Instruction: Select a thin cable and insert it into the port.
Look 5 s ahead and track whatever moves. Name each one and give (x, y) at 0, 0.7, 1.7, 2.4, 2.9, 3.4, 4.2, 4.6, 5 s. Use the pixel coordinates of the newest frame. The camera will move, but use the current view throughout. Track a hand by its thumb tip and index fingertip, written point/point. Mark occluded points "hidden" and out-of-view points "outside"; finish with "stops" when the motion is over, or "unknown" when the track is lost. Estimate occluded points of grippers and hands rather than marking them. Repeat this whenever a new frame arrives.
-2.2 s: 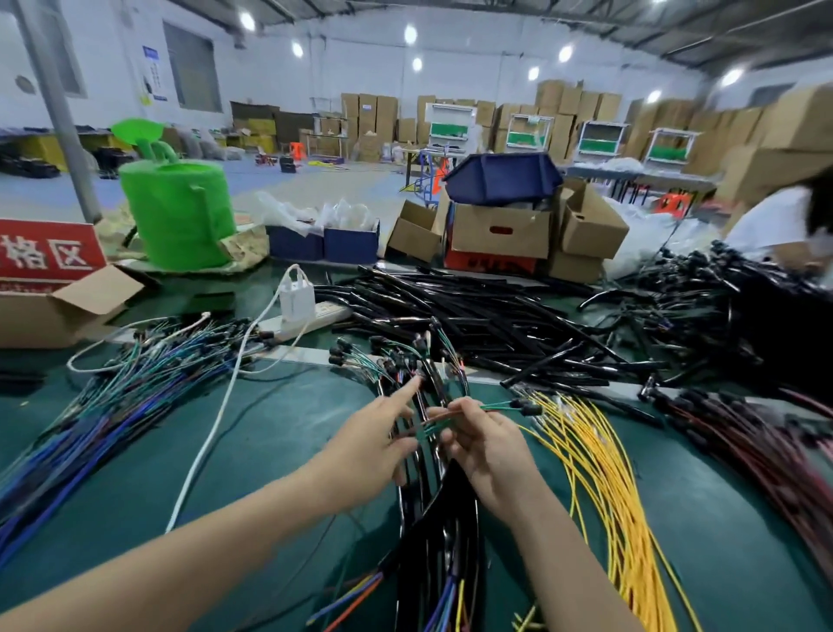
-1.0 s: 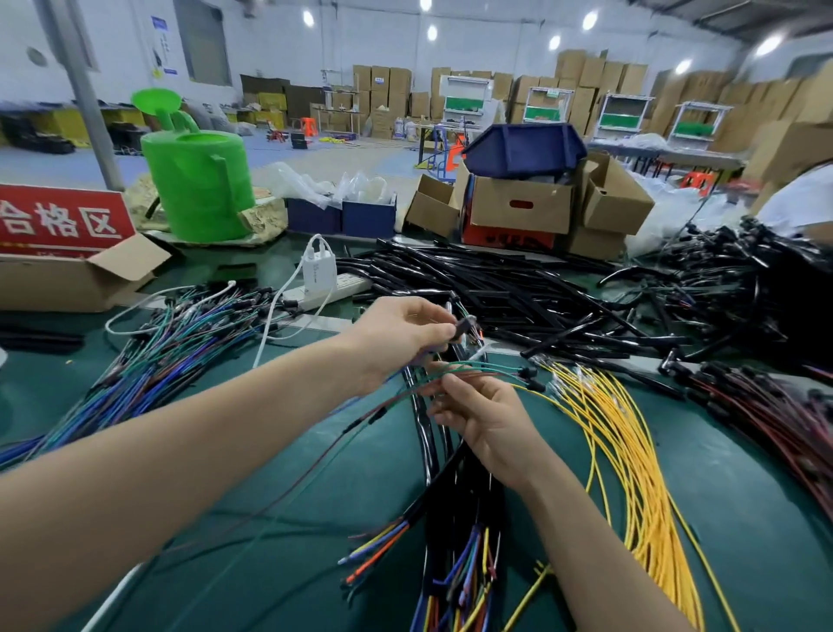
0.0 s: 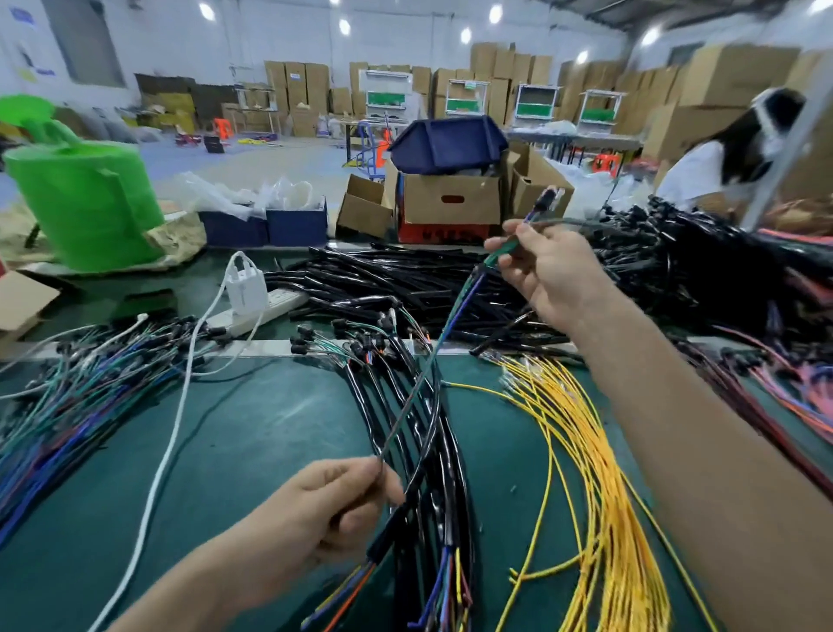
green and blue wire bunch: (436, 349) (411, 382) (405, 397) (421, 392) (421, 391) (410, 385) (410, 392) (421, 390) (421, 392)
yellow wire: hidden (543, 414) (477, 359) (405, 389) (408, 390) (391, 386) (393, 388) (400, 386) (399, 385)
red and black wire: hidden hidden hidden (678, 354) (731, 317) (487, 286) (420, 375) (429, 380) (435, 374)
left hand: (387, 467)/(403, 504) (405, 462)/(440, 477) (412, 476)/(439, 494) (411, 489)/(427, 493) (410, 488)/(442, 475) (403, 467)/(418, 480) (402, 477)/(410, 483) (411, 470)/(412, 484) (393, 483)/(450, 471)
right hand: (520, 230)/(507, 229) (534, 409)/(541, 412) (489, 206)/(481, 237) (687, 371)/(675, 366) (731, 300)/(725, 303) (517, 192)/(511, 199) (478, 324)/(470, 336) outside outside

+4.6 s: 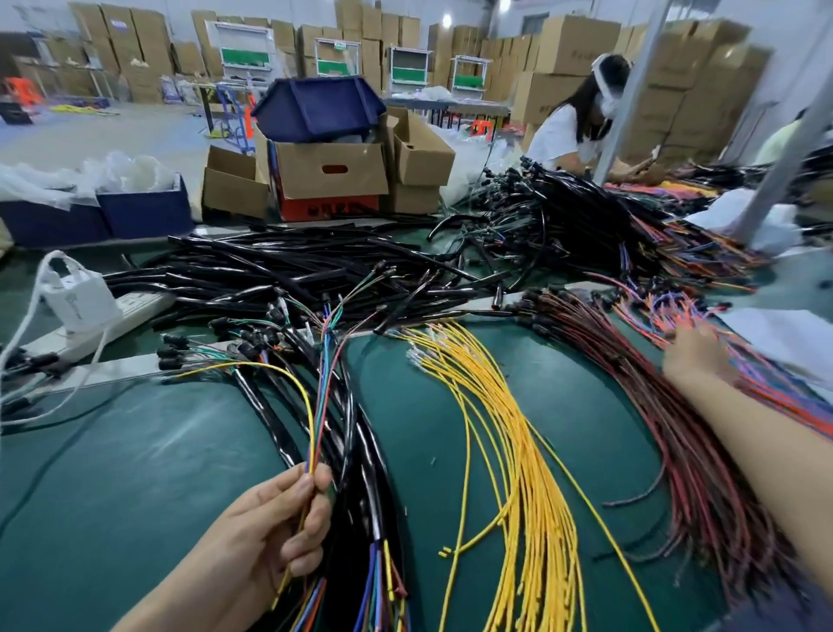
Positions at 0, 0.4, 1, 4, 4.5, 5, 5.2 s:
orange and blue wire: hidden hidden (713, 333) hidden (332, 416) (347, 385) (335, 379)
left hand: (325, 472)/(328, 488) (310, 488)/(368, 461) (301, 484)/(371, 457) (322, 477)/(334, 485) (327, 485)/(359, 466) (329, 482)/(365, 461) (326, 479)/(344, 474)
right hand: (683, 352)/(672, 344) (688, 351)/(679, 348) (707, 329)/(707, 327) unknown

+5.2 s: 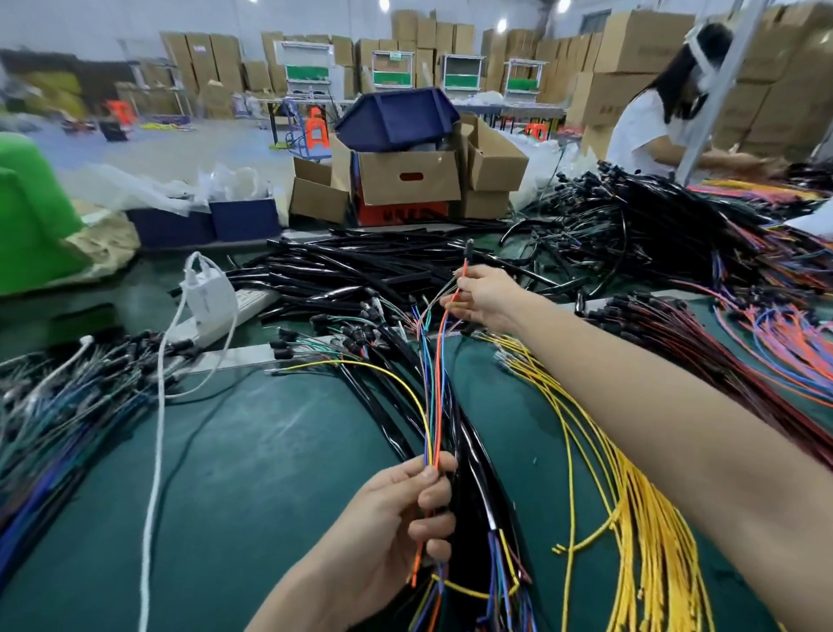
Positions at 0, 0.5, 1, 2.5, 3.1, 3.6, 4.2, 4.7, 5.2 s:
green and blue wire bunch: (427, 378) (421, 383) (436, 378) (485, 378) (487, 383) (480, 380) (508, 382) (514, 370) (519, 370)
yellow wire: (407, 388) (400, 392) (393, 373) (456, 366) (451, 367) (464, 370) (496, 373) (504, 365) (508, 365)
red and black wire: hidden (437, 347) (451, 354) hidden (510, 393) (505, 387) (529, 384) (530, 370) (536, 372)
orange and blue wire: (439, 378) (429, 389) (445, 366) (523, 389) (528, 403) (527, 399) (548, 396) (555, 385) (560, 387)
left hand: (447, 471)/(463, 468) (435, 461)/(444, 459) (434, 471)/(440, 491) (355, 441)/(368, 425) (379, 455)/(388, 441) (376, 464)/(371, 450) (394, 438)/(391, 439) (385, 301)/(400, 300) (385, 270)/(392, 259)
right hand: (460, 284)/(453, 278) (469, 570)/(472, 550) (413, 443)/(378, 426) (415, 421)/(398, 409) (398, 458)/(395, 451) (394, 464)/(389, 453) (407, 446)/(401, 440) (400, 448)/(399, 444) (406, 442)/(397, 438)

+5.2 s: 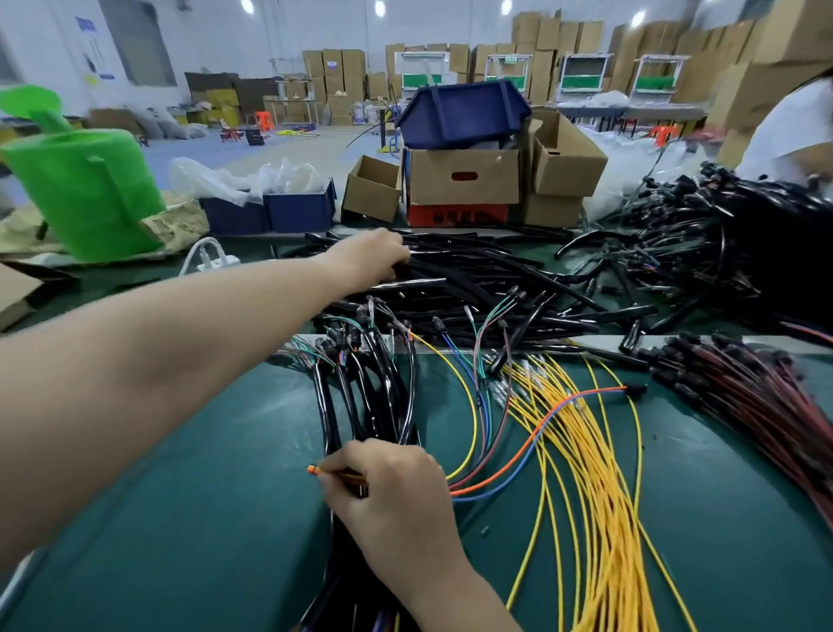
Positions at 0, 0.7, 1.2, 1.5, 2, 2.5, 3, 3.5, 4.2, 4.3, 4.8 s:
green and blue wire bunch: (483, 410) (461, 396) (425, 383) (420, 386) (424, 388) (435, 393) (450, 392) (435, 406) (393, 365) (385, 365) (343, 365)
yellow wire: (470, 401) (436, 383) (398, 373) (397, 381) (401, 382) (408, 381) (428, 384) (415, 402) (365, 357) (359, 356) (321, 355)
red and black wire: (504, 417) (488, 386) (449, 365) (443, 374) (452, 373) (469, 383) (485, 391) (463, 407) hidden hidden hidden
orange and blue wire: (531, 443) (517, 449) (483, 422) (477, 426) (485, 428) (498, 439) (509, 442) (485, 450) (443, 400) (432, 398) (368, 389)
black cable sleeve: (410, 265) (232, 465) (237, 443) (227, 442) (221, 444) (216, 453) (236, 461) (241, 490) (209, 518) (165, 530) (58, 465)
left hand: (388, 271)/(401, 261) (358, 460)/(368, 438) (334, 432)/(361, 381) (324, 437)/(351, 379) (327, 437)/(355, 414) (341, 451)/(362, 409) (350, 472)/(377, 422) (368, 485)/(381, 477) (354, 451)/(356, 456) (340, 428)/(328, 451) (231, 277)/(164, 368)
right hand: (310, 470)/(314, 462) (363, 436)/(354, 431) (357, 440)/(334, 425) (354, 441)/(331, 427) (357, 449)/(333, 441) (356, 456)/(351, 448) (366, 466)/(370, 464) (338, 453)/(343, 463) (327, 377)/(358, 417) (292, 330)/(319, 382) (119, 185)/(261, 295)

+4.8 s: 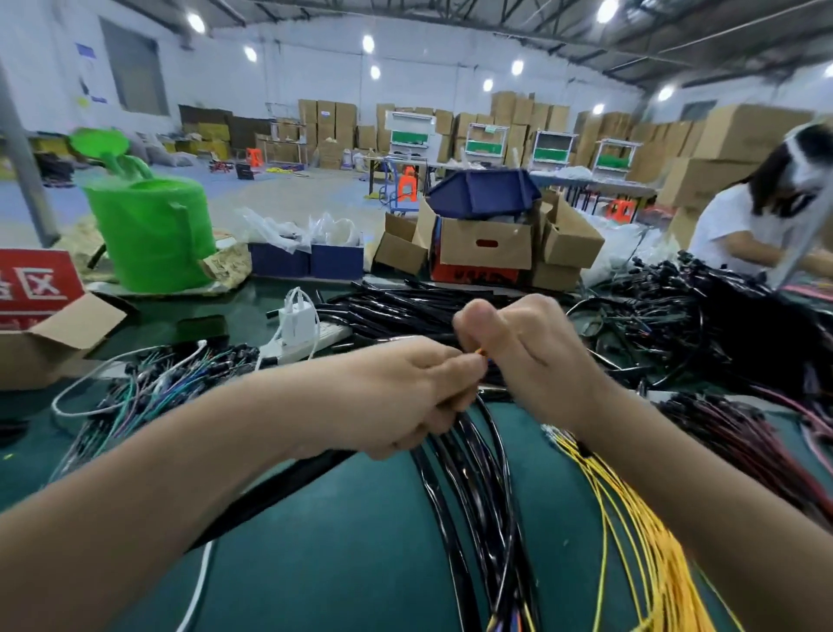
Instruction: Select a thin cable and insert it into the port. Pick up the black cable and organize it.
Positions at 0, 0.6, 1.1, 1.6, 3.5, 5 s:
green and blue wire bunch: (504, 404) (482, 402) (487, 425) hidden (472, 351) hidden
orange and blue wire: (530, 422) (487, 409) (476, 423) hidden hidden hidden
black cable sleeve: (312, 469) (288, 517) (284, 539) (320, 555) (491, 477) (491, 477)
left hand: (484, 346)/(455, 401) (472, 400)/(437, 449) (461, 426)/(420, 476) (513, 439)/(475, 485) outside/(411, 568) (127, 393)/(126, 391)
right hand: (460, 296)/(504, 358) (469, 341)/(504, 393) (470, 443)/(530, 430) (458, 452)/(493, 441) (518, 387)/(492, 339) (404, 461)/(419, 432)

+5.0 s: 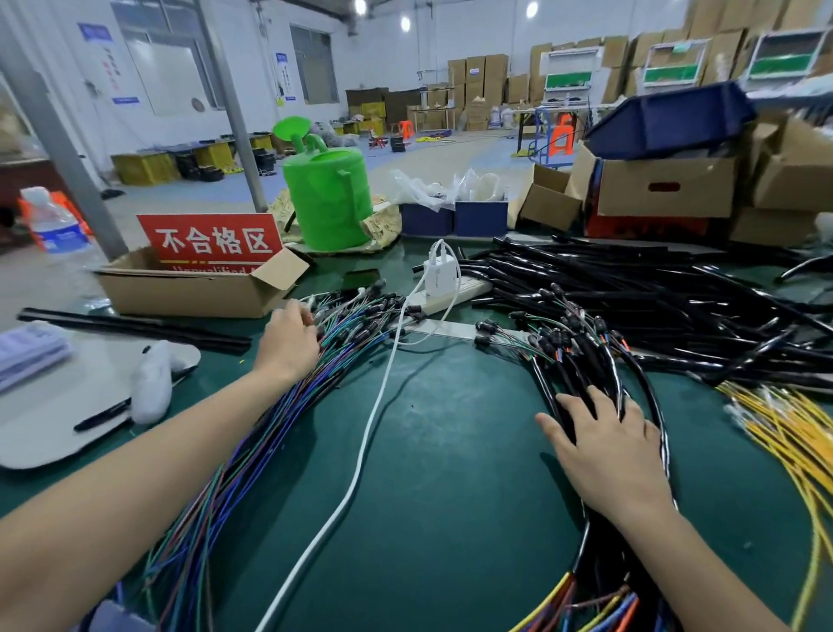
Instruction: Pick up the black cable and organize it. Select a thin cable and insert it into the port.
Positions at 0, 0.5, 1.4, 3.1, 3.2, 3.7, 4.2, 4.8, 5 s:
green and blue wire bunch: (307, 332) (312, 346) (552, 403) (652, 330) (641, 369) (649, 413) (650, 403) (644, 412) (646, 412)
yellow wire: hidden hidden hidden hidden hidden outside outside (709, 414) (709, 389)
left hand: (310, 324)/(309, 322) (306, 286)/(307, 264) (565, 356)/(582, 335) (613, 479)/(605, 528) (633, 478)/(637, 516) (644, 490)/(650, 534) (639, 494)/(658, 531) (641, 492)/(660, 531) (644, 500)/(673, 530)
right hand: (541, 415)/(559, 391) (547, 411)/(553, 400) (553, 406)/(555, 408) (693, 229)/(685, 246) (748, 362)/(764, 371) outside (827, 415)/(813, 413) (771, 340)/(767, 340) (739, 333)/(738, 333)

